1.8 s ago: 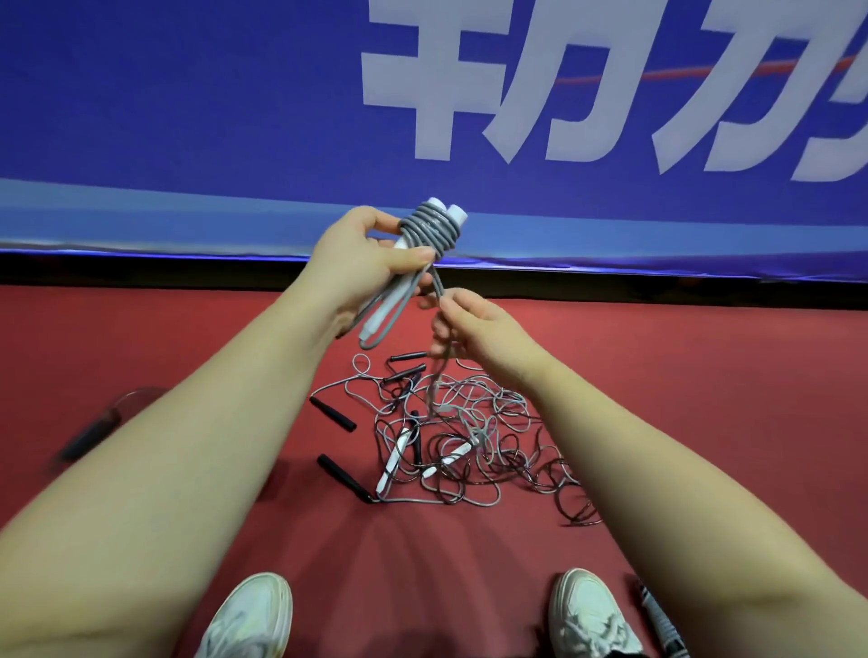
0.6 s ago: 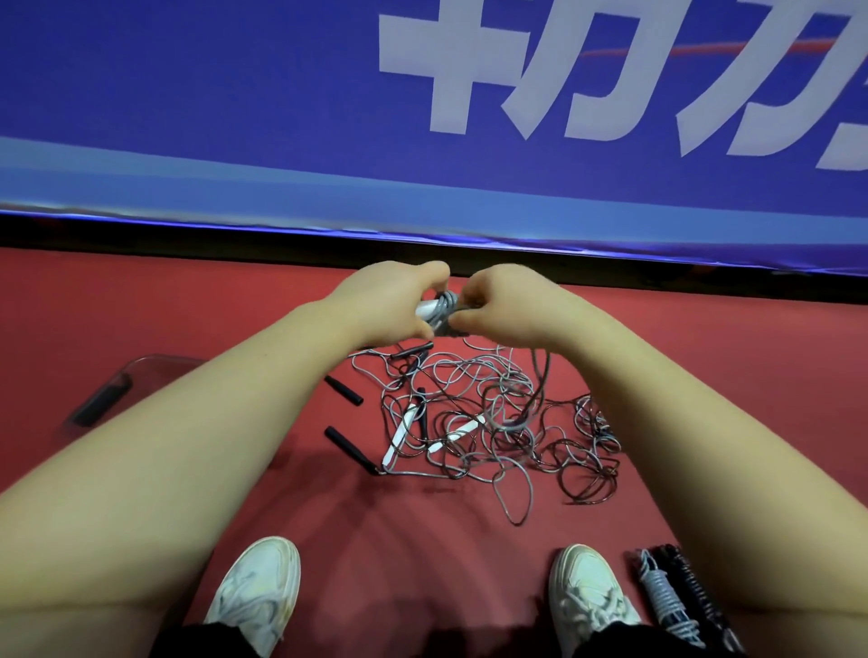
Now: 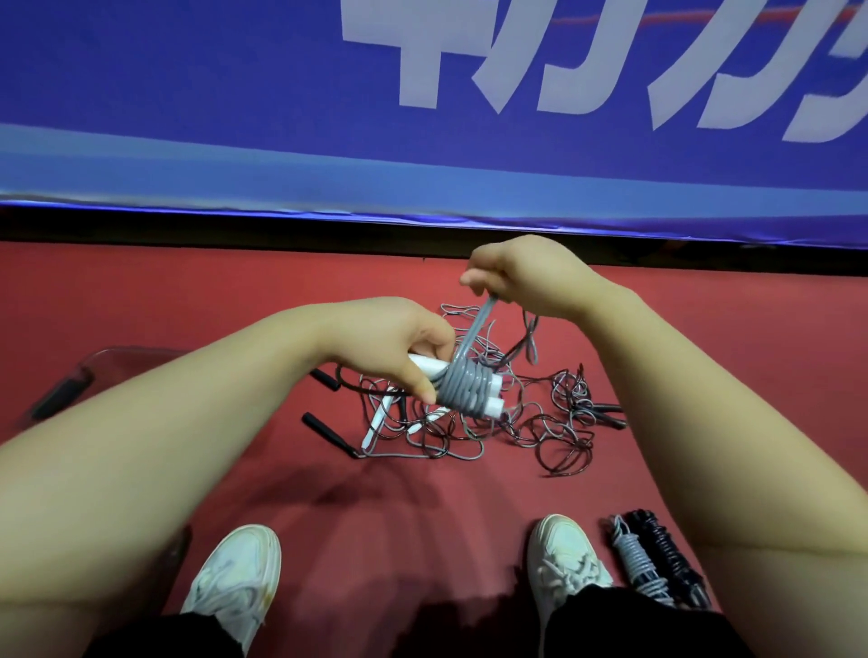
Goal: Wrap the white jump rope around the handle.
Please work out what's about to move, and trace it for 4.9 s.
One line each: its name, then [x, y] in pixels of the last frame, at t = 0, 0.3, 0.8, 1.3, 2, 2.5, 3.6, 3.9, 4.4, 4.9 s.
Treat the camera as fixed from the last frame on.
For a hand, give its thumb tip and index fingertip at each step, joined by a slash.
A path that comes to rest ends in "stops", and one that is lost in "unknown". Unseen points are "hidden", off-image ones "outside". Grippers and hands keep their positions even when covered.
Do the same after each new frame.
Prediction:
white-handled jump rope with gray cord: [450, 380] [481, 311] [397, 243] [422, 237] [411, 245] [457, 339] [433, 229] [335, 222] [403, 232] [338, 175]
left hand: [437, 404]/[436, 370] [470, 350]/[462, 294] [404, 251]/[388, 234] [422, 276]/[430, 216] [393, 265]/[383, 251] [421, 335]/[429, 331] [434, 270]/[438, 250] [343, 254]/[343, 233] [400, 261]/[404, 253] [342, 205]/[344, 193]
right hand: [455, 279]/[473, 290] [465, 278]/[474, 290] [424, 277]/[419, 289] [442, 239]/[443, 267] [448, 258]/[449, 294] [453, 298]/[460, 287] [473, 314]/[458, 309] [471, 341]/[461, 343] [476, 354]/[443, 321] [478, 361]/[472, 367]

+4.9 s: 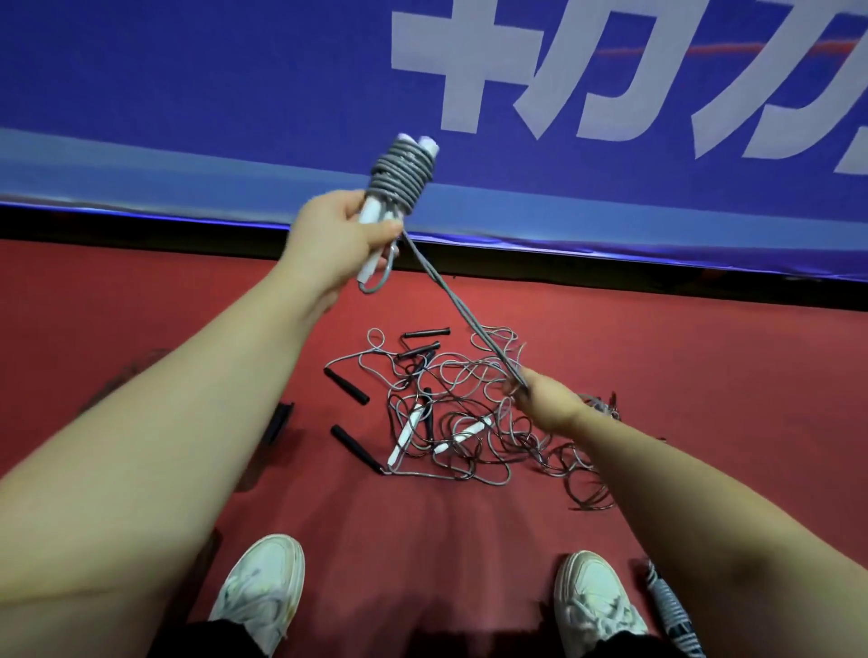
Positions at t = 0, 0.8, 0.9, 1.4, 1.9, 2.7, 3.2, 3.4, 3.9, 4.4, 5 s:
white-handled jump rope with gray cord: [391, 199] [447, 234] [438, 234] [389, 239] [435, 304] [529, 351] [468, 276] [461, 271] [441, 253] [472, 279] [480, 290]
left hand: [395, 229]/[398, 217] [444, 261]/[446, 243] [437, 258]/[436, 240] [390, 264]/[373, 246] [418, 314]/[415, 285] [508, 384]/[500, 347] [462, 301]/[461, 270] [453, 295]/[450, 274] [436, 269]/[439, 264] [457, 300]/[463, 268] [458, 301]/[452, 279]
right hand: [513, 386]/[507, 391] [445, 291]/[433, 297] [460, 279]/[440, 288] [466, 318]/[454, 333] [455, 280]/[450, 304] [522, 356]/[526, 363] [468, 318]/[461, 333] [472, 304]/[466, 321] [456, 304]/[451, 307] [469, 307]/[463, 328] [481, 311]/[484, 342]

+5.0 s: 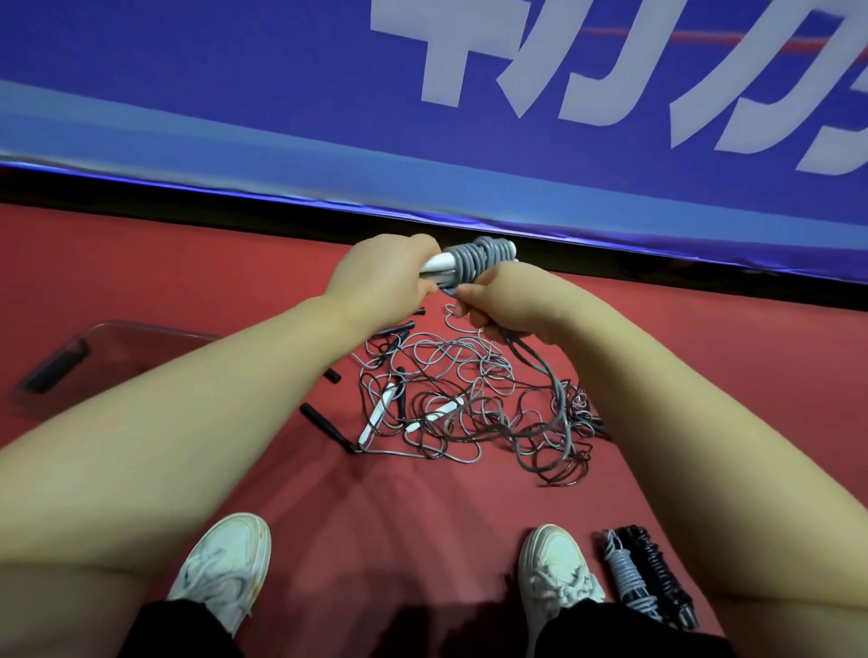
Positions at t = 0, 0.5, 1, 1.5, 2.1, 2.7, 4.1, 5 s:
white-handled jump rope with gray cord: [458, 265] [440, 312] [483, 363] [515, 374] [501, 249] [477, 236] [496, 236] [465, 234]
left hand: [435, 276]/[430, 252] [415, 299]/[434, 293] [452, 357]/[464, 335] [482, 379]/[531, 341] [474, 277]/[479, 238] [451, 259]/[459, 252] [460, 263]/[471, 254] [431, 249]/[445, 239]
right hand: [459, 286]/[461, 318] [448, 274]/[463, 274] [483, 313]/[504, 314] [573, 353]/[565, 351] [481, 298]/[472, 292] [495, 270]/[482, 290] [475, 251]/[494, 282] [482, 267]/[475, 284]

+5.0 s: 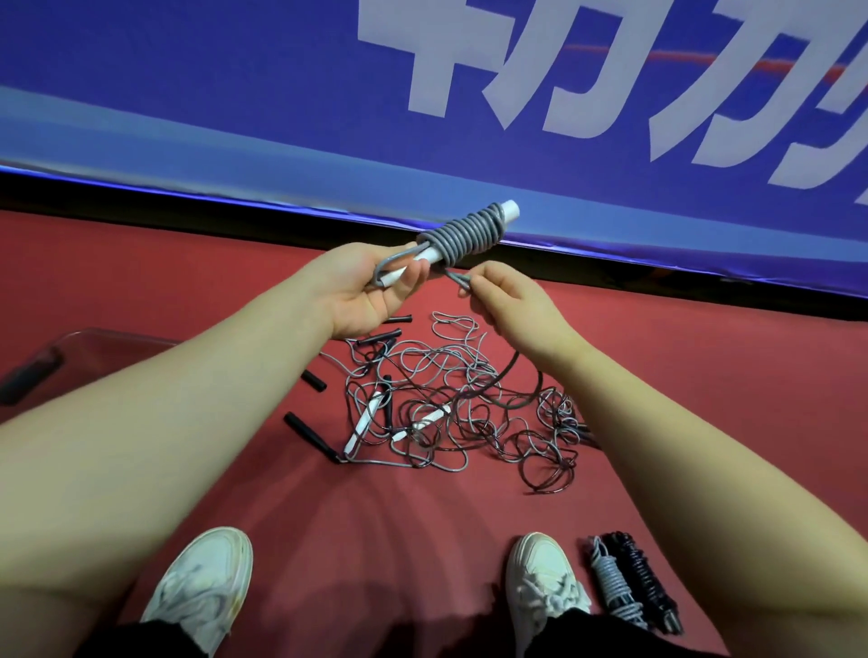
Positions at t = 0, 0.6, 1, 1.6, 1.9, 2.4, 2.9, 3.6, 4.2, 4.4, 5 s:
white-handled jump rope with gray cord: [450, 244] [451, 242] [472, 264] [417, 225] [428, 224] [418, 258] [411, 278] [448, 262] [466, 215] [457, 222] [420, 211]
left hand: [417, 259]/[431, 249] [414, 257]/[430, 246] [434, 265]/[446, 262] [383, 227]/[384, 216] [402, 240]/[405, 215] [401, 258]/[393, 248] [403, 286]/[405, 255] [442, 279]/[429, 230] [456, 276]/[455, 243] [456, 270]/[456, 240] [441, 243]/[416, 181]
right hand: [468, 277]/[461, 294] [460, 285]/[450, 278] [499, 309]/[498, 307] [426, 307]/[398, 284] [440, 241]/[423, 259] [429, 267]/[425, 296] [421, 272]/[429, 278] [465, 249]/[456, 259] [491, 187]/[490, 220] [483, 189]/[489, 231] [441, 184]/[453, 234]

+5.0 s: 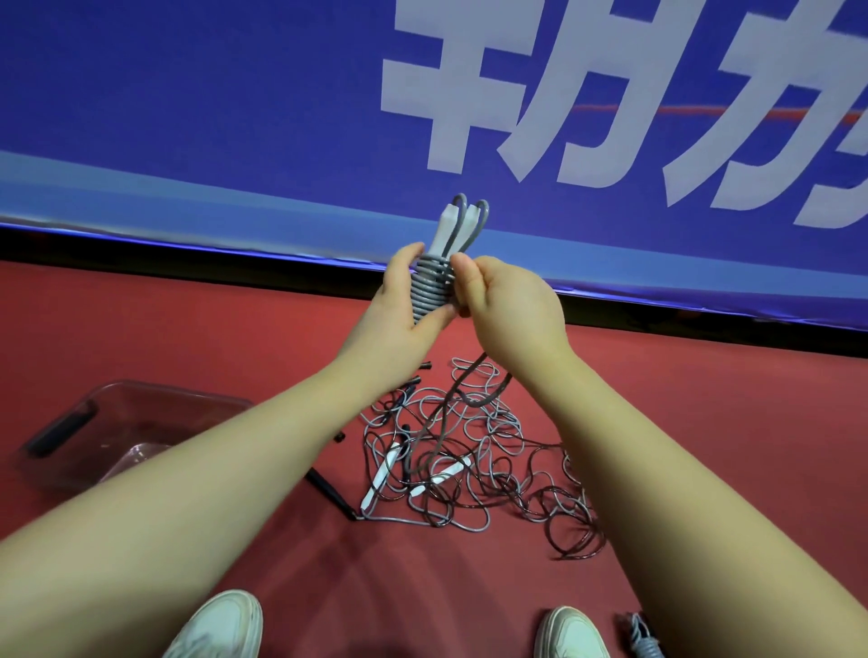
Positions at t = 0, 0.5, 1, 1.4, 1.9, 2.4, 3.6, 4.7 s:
white-handled jump rope with gray cord: [434, 275] [445, 269] [415, 268] [446, 281] [444, 431] [450, 379] [411, 301] [409, 301]
left hand: [455, 305]/[431, 246] [448, 294]/[444, 241] [425, 273]/[418, 233] [464, 299]/[472, 260] [439, 456]/[443, 430] [464, 410]/[477, 384] [422, 279]/[435, 299] [419, 270]/[431, 281]
right hand: [454, 252]/[467, 297] [518, 270]/[504, 264] [481, 265]/[448, 237] [483, 283]/[467, 323] [465, 413]/[476, 411] [499, 350]/[498, 359] [475, 347]/[468, 370] [420, 350]/[411, 347]

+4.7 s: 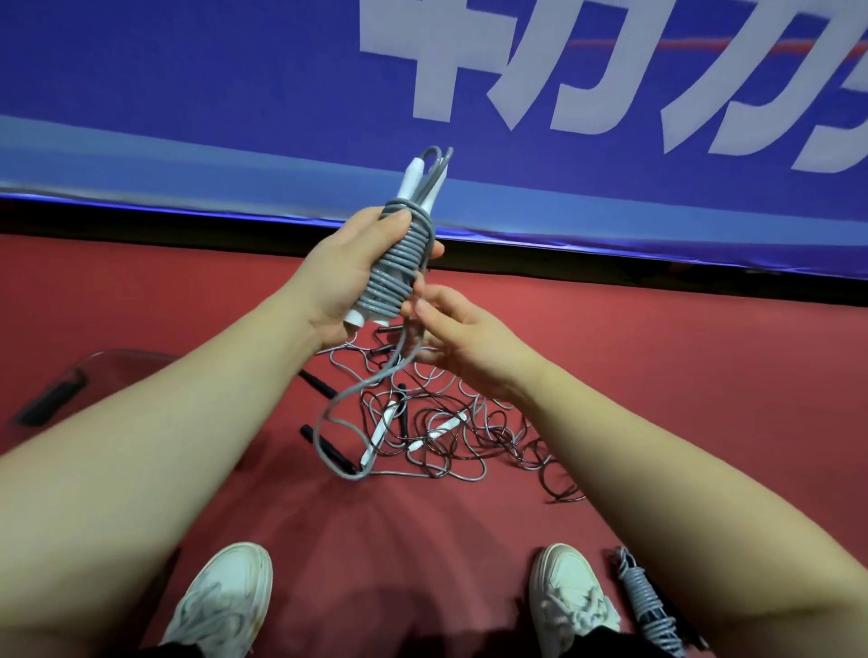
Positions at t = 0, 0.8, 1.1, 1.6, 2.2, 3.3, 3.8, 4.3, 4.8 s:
white-handled jump rope with gray cord: [399, 250] [439, 372] [423, 356] [420, 293] [415, 283] [410, 265] [418, 276] [437, 340] [423, 319]
left hand: [408, 215]/[421, 227] [463, 393]/[443, 359] [451, 367]/[439, 358] [443, 288]/[444, 250] [428, 292]/[445, 246] [429, 253]/[440, 250] [436, 264]/[447, 263] [449, 358]/[465, 333] [437, 331]/[444, 289]
right hand: [412, 301]/[403, 298] [464, 340]/[472, 352] [440, 307]/[450, 304] [481, 285]/[465, 281] [512, 284]/[485, 278] [470, 265]/[449, 264] [476, 275]/[473, 276] [484, 312]/[483, 312] [458, 288]/[446, 292]

